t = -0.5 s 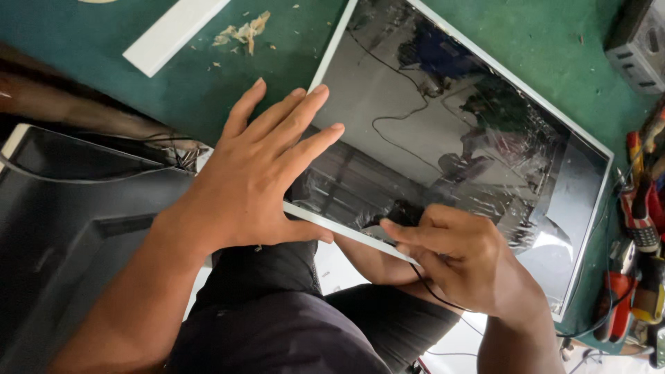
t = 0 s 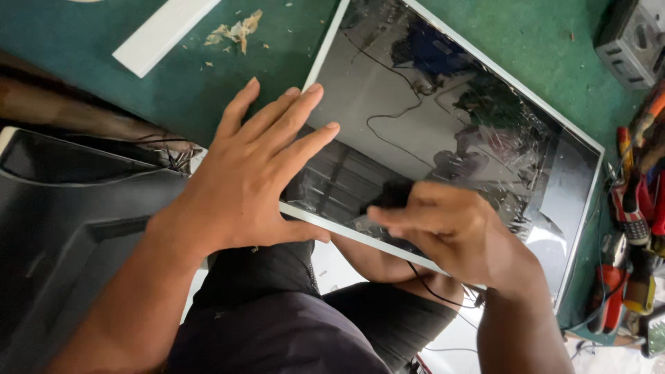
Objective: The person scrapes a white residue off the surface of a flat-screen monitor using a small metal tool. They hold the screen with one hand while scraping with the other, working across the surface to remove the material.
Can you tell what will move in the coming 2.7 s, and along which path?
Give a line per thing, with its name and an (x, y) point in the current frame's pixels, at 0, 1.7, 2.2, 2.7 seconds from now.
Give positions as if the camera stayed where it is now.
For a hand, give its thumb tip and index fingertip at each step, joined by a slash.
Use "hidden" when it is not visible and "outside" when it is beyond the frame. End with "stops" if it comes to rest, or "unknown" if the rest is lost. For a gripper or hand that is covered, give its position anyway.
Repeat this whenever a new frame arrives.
small metal scraper blade: (364, 222) hidden outside outside
left hand: (333, 238)/(338, 127) (366, 370)/(393, 321) (437, 193)/(413, 89) (310, 352)/(325, 337)
right hand: (399, 227)/(374, 209) (404, 355)/(408, 309) outside/(385, 345) outside

